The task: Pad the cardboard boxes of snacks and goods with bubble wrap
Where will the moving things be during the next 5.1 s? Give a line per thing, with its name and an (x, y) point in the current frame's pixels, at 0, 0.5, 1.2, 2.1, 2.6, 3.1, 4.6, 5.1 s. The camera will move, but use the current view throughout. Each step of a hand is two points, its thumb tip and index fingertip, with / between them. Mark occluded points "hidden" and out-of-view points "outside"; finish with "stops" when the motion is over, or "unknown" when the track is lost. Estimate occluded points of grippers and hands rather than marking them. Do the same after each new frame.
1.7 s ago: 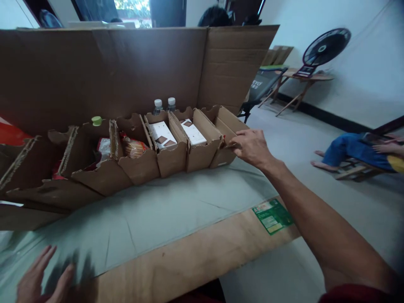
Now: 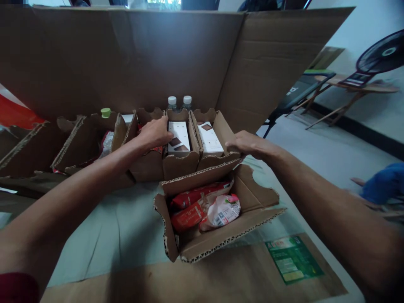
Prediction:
cardboard box of red snack packets: (215, 210) (215, 210) (215, 207) (225, 177) stops
cardboard box holding a white carton: (212, 143) (214, 140) (207, 134) stops
clear bubble wrap strip: outside outside outside outside outside (47, 258) (138, 226) (139, 235)
left hand: (168, 135)/(169, 125) (179, 124)/(168, 135) (171, 257)/(165, 215) (23, 261)/(29, 245) outside outside/(17, 263) (108, 234)/(117, 212) (123, 233)/(134, 210)

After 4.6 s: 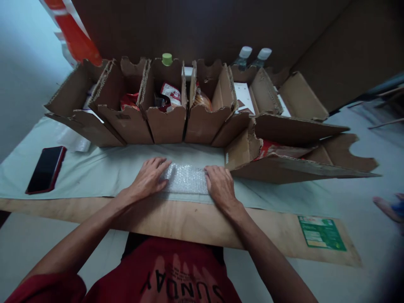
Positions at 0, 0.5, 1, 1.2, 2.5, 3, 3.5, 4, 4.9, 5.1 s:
clear bubble wrap strip: (186, 179) (193, 188) (181, 187) (177, 187) (171, 188) (176, 198) (177, 197) (180, 196) (180, 195) (183, 200)
left hand: (165, 178)/(172, 164) (181, 180)/(191, 165) (167, 177)/(174, 167) (170, 180)/(174, 168) (155, 180)/(156, 179) (148, 196)/(147, 198) (150, 209)/(153, 211) (149, 196)/(147, 186) (152, 189)/(153, 181) (154, 190)/(153, 191)
right hand: (208, 173)/(203, 172) (210, 175)/(205, 174) (197, 175)/(189, 173) (190, 174)/(187, 176) (187, 179)/(186, 178) (208, 190)/(204, 191) (208, 209)/(205, 199) (211, 201)/(214, 190) (205, 187)/(204, 183) (206, 191)/(206, 194)

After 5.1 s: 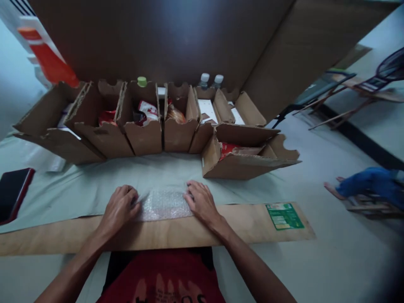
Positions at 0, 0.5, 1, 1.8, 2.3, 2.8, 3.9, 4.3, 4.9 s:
cardboard box of red snack packets: (246, 155) (246, 155) (246, 155) (246, 155) (246, 155) (246, 155) (246, 155) (246, 155) (250, 164)
clear bubble wrap strip: (164, 204) (166, 195) (163, 199) (153, 188) (152, 185) (152, 181) (162, 199) (213, 208) (270, 143)
left hand: (136, 200)/(135, 201) (138, 199)/(143, 188) (151, 186)/(165, 177) (147, 207)/(150, 192) (145, 212)/(152, 203) (147, 195)/(148, 184) (154, 203)/(154, 203) (198, 202)/(200, 190) (224, 169)/(239, 168)
right hand: (186, 193)/(186, 196) (190, 194)/(186, 183) (169, 239)/(170, 214) (166, 211)/(157, 205) (164, 202)/(153, 200) (162, 193)/(155, 189) (166, 202)/(162, 191) (226, 199)/(216, 202) (276, 143)/(269, 144)

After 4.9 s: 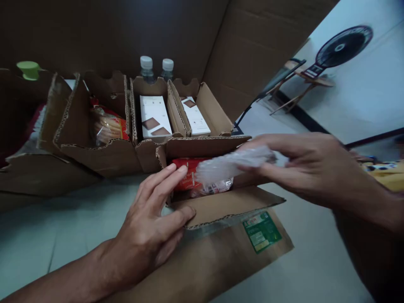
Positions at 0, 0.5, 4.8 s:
cardboard box of red snack packets: (215, 183) (214, 173) (235, 121)
left hand: (171, 215)/(192, 214) (173, 208)/(194, 207) (150, 245)/(148, 217)
right hand: (241, 165)/(232, 165) (191, 184)/(190, 189) (218, 147)/(263, 128)

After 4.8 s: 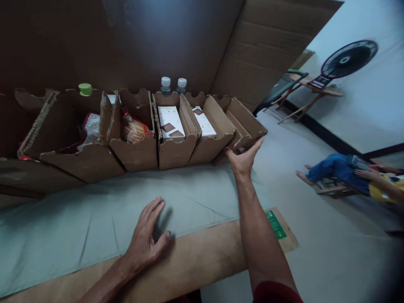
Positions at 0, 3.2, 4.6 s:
cardboard box of red snack packets: (240, 128) hidden (212, 133)
clear bubble wrap strip: hidden (45, 228) (165, 233)
left hand: (166, 228)/(166, 203) outside (89, 274)/(103, 244)

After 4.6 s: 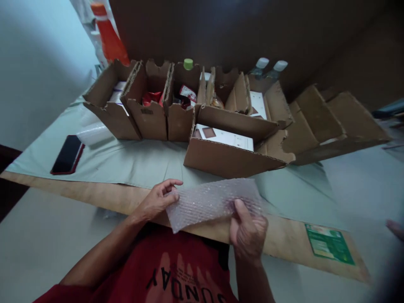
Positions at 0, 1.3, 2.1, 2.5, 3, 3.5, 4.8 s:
clear bubble wrap strip: (213, 203) (195, 194) (129, 165) (119, 163) (97, 152) stops
clear bubble wrap strip: (95, 135) (95, 135) (95, 135) (92, 129) (88, 157) (165, 191) (203, 190)
left hand: (183, 196)/(183, 185) (177, 191)/(182, 188) (94, 157)/(92, 151) (84, 133)/(86, 129) (71, 157)/(86, 158) (143, 187)/(147, 165) (175, 196)/(184, 183)
right hand: (234, 197)/(233, 193) (209, 203)/(205, 195) (145, 165)/(145, 165) (133, 153)/(133, 151) (119, 154)/(128, 138) (173, 188)/(177, 190) (201, 193)/(195, 183)

